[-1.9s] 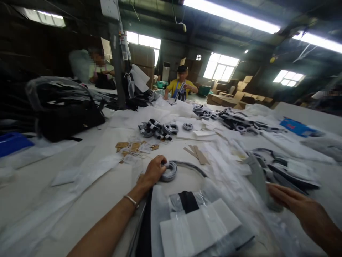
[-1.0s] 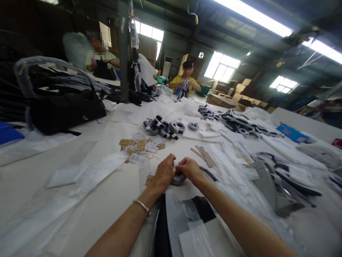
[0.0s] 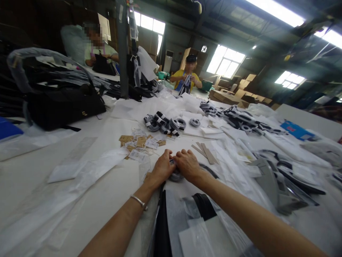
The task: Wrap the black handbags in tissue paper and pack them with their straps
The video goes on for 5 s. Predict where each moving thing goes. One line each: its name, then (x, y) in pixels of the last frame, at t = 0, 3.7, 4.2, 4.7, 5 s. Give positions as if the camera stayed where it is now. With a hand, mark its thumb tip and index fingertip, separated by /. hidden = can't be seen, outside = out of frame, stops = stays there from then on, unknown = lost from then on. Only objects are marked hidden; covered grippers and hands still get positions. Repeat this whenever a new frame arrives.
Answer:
black handbag with gold clasp: (65, 107) (77, 103) (85, 84) (257, 194) (270, 255)
left hand: (173, 165)/(173, 154) (75, 112)/(68, 105) (72, 93)/(72, 95) (193, 155)/(177, 150) (214, 192)/(197, 183)

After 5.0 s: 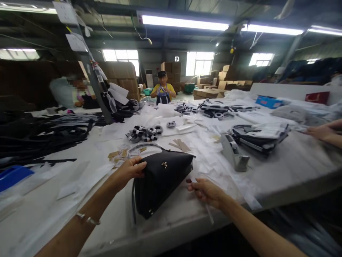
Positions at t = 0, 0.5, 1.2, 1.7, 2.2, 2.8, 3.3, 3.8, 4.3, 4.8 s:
black handbag with gold clasp: (162, 178) (153, 184) (153, 183) (153, 181) (149, 180) (130, 190) (129, 195) stops
left hand: (149, 163)/(148, 164) (142, 165)/(140, 161) (149, 192)/(148, 180) (150, 201)/(152, 194) (173, 209)/(175, 204) (125, 225)/(126, 221) (101, 239)/(106, 244) (90, 248)/(97, 252) (100, 254)/(107, 243) (102, 251)/(107, 250)
right hand: (189, 183)/(187, 182) (191, 147)/(189, 143) (152, 174)/(150, 178) (153, 169)/(149, 171) (182, 172)/(182, 175) (145, 219)/(152, 224) outside outside outside outside

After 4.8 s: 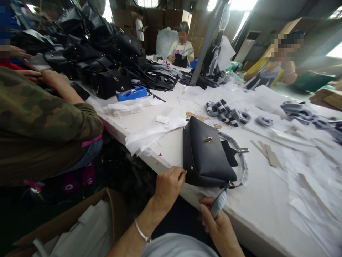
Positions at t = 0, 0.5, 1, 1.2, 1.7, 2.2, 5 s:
black handbag with gold clasp: (208, 153) (205, 154) (207, 156) (207, 156) (237, 157) (228, 173) (216, 159)
left hand: (182, 172)/(184, 175) (165, 166)/(166, 169) (149, 169)/(152, 165) (180, 157)/(177, 154) (220, 164)/(237, 153) (216, 177)/(233, 168) unknown
right hand: (201, 205)/(200, 205) (202, 209)/(200, 204) (230, 202)/(214, 192) (247, 193)/(229, 183) (274, 175)/(278, 158) (257, 195)/(252, 187) (265, 142)/(260, 141)

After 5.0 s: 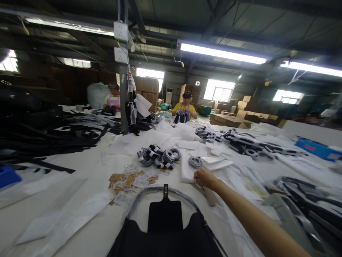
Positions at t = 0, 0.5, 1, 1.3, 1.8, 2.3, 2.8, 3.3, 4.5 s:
black handbag with gold clasp: (165, 241) (165, 241) outside outside outside stops
white tissue paper sheet: (191, 171) (200, 128) (199, 161) (169, 248) outside outside outside outside outside
right hand: (199, 180)/(196, 181) (210, 135)/(210, 134) (201, 156)/(203, 157) outside/(161, 255) outside outside outside outside outside

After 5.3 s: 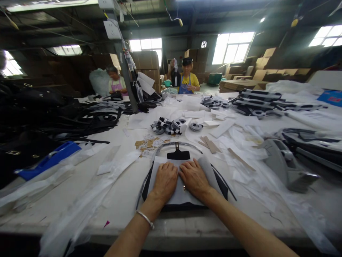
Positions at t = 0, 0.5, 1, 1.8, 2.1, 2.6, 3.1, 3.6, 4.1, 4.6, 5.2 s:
left hand: (176, 172)/(177, 169) (176, 168)/(171, 170) (177, 169)/(175, 170) (176, 167)/(173, 169) (166, 168)/(168, 166) (161, 168)/(167, 165) (171, 186)/(177, 185) (178, 207)/(190, 203) (178, 208)/(190, 203) (186, 217)/(189, 199) (187, 215)/(190, 197)
right hand: (180, 172)/(179, 169) (180, 167)/(184, 171) (180, 166)/(185, 173) (184, 161)/(190, 148) (183, 169)/(180, 162) (187, 192)/(178, 185) (185, 194)/(181, 187) (187, 194)/(184, 193) (187, 196)/(181, 192) (186, 197)/(185, 192) (188, 187)/(186, 186)

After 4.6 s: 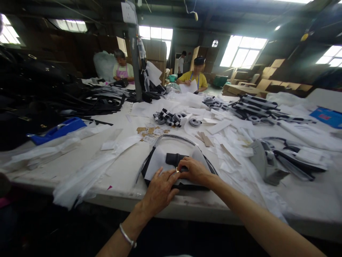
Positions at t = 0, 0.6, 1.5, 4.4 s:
right hand: (179, 175)/(179, 171) (182, 168)/(180, 167) (179, 171)/(180, 174) (202, 118)/(204, 112)

